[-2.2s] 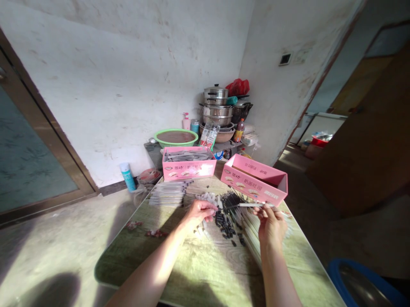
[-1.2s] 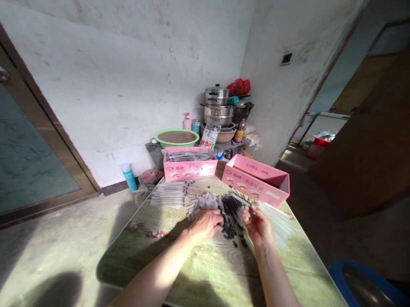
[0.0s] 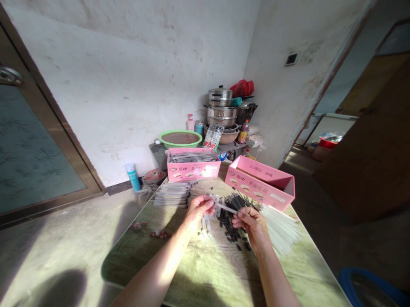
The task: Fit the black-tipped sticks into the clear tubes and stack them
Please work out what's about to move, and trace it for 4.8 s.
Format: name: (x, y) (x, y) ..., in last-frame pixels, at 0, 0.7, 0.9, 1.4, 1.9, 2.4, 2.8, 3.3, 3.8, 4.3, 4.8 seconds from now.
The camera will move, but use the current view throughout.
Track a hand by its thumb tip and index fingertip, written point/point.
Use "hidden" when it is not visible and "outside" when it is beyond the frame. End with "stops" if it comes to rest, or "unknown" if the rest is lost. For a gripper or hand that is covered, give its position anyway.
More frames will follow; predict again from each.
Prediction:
clear plastic tube: (228, 209) (228, 209) (228, 209) (227, 209) (226, 209) (226, 210) (226, 209) (225, 209) (225, 209) (225, 209) (231, 220)
right hand: (237, 213)/(240, 215) (237, 213)/(240, 214) (237, 213)/(239, 215) (236, 213)/(238, 214) (235, 213)/(237, 214) (236, 212)/(237, 216) (236, 212)/(237, 216) (236, 212)/(236, 217) (236, 212)/(236, 217) (236, 212)/(236, 217) (231, 219)/(230, 226)

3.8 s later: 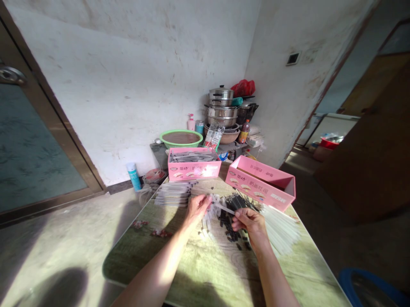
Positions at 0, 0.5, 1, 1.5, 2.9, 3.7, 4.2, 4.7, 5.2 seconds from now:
clear plastic tube: (225, 209) (226, 209) (231, 219) (250, 210) (236, 215) (235, 214) (234, 214) (179, 203) (173, 204)
left hand: (213, 198)/(209, 206) (215, 200)/(212, 206) (217, 205)/(217, 198) (209, 234)/(214, 239) (226, 218)/(222, 217) (226, 215)/(221, 215) (224, 215)/(224, 213) (173, 204)/(177, 202) (162, 208)/(166, 206)
right hand: (236, 212)/(237, 216) (237, 212)/(237, 216) (231, 218)/(230, 225) (251, 208)/(247, 212) (234, 214)/(236, 215) (234, 213)/(235, 217) (229, 214)/(230, 218) (232, 211)/(232, 216) (234, 210)/(233, 215)

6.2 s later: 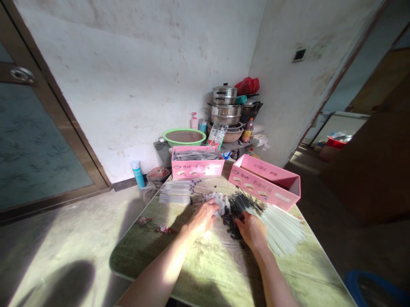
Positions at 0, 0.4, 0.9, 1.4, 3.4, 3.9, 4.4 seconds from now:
left hand: (214, 216)/(221, 214) (212, 211)/(221, 209) (217, 209)/(221, 206) (222, 208)/(221, 204) (229, 224)/(238, 230) (232, 221)/(232, 227) (230, 221)/(227, 217)
right hand: (237, 219)/(240, 222) (238, 218)/(239, 222) (239, 215)/(238, 219) (239, 210)/(241, 213) (264, 224)/(263, 223) (260, 210)/(259, 212) unknown

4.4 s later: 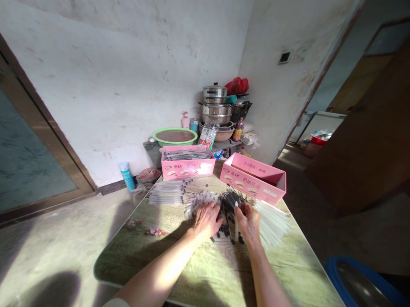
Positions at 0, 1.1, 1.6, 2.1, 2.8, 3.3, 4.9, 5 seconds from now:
clear plastic tube: hidden (233, 214) (252, 205) (254, 204) (248, 205) (249, 207) (244, 203) (243, 203)
thin black-tipped stick: hidden (218, 202) (226, 204) (227, 208) (223, 207) (224, 209) hidden hidden
left hand: (221, 218)/(219, 215) (220, 209)/(217, 210) (217, 213)/(216, 215) (216, 215)/(216, 216) (211, 210)/(212, 212) (212, 210)/(212, 210) unknown

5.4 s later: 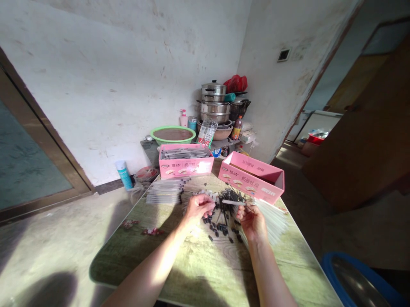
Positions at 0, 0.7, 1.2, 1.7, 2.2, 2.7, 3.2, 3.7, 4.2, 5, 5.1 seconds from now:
clear plastic tube: (235, 203) (229, 204) (228, 205) (227, 205) (227, 203) (227, 203) (227, 204) (227, 204) (227, 204) (219, 227) (220, 221)
left hand: (217, 205)/(213, 205) (215, 204)/(214, 204) (216, 204)/(213, 204) (216, 206)/(212, 204) (210, 196)/(211, 202) (214, 203)/(211, 200) (214, 203)/(212, 198) (214, 202)/(212, 200) (213, 201)/(211, 207) (224, 227)/(221, 227) (224, 223)/(219, 223)
right hand: (245, 206)/(247, 205) (243, 205)/(245, 205) (242, 205)/(244, 206) (241, 204)/(242, 207) (241, 201)/(243, 211) (241, 202)/(243, 212) (240, 202)/(242, 212) (241, 201)/(243, 211) (241, 201)/(243, 212) (227, 207)/(230, 219) (227, 206)/(228, 218)

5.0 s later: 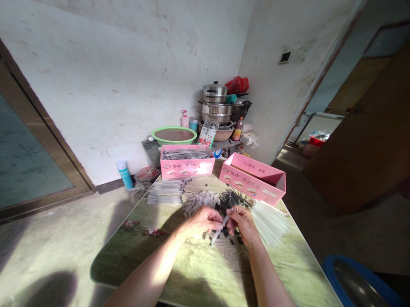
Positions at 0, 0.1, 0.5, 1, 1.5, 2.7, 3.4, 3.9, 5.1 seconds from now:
clear plastic tube: (220, 229) (221, 223) (213, 203) (233, 199) (236, 200) (226, 204) (223, 202) (221, 203) (167, 203)
left hand: (225, 229)/(222, 228) (225, 225)/(220, 224) (216, 204)/(212, 202) (203, 203)/(207, 203) (203, 206)/(205, 205) (201, 193)/(199, 193) (206, 198)/(201, 197) (209, 201)/(203, 199) (156, 207)/(160, 205)
right hand: (228, 209)/(231, 220) (228, 207)/(229, 219) (223, 212)/(222, 221) (241, 202)/(239, 208) (244, 201)/(240, 207) (238, 203)/(235, 211) (237, 203)/(234, 212) (237, 203)/(234, 212) (236, 202)/(233, 206)

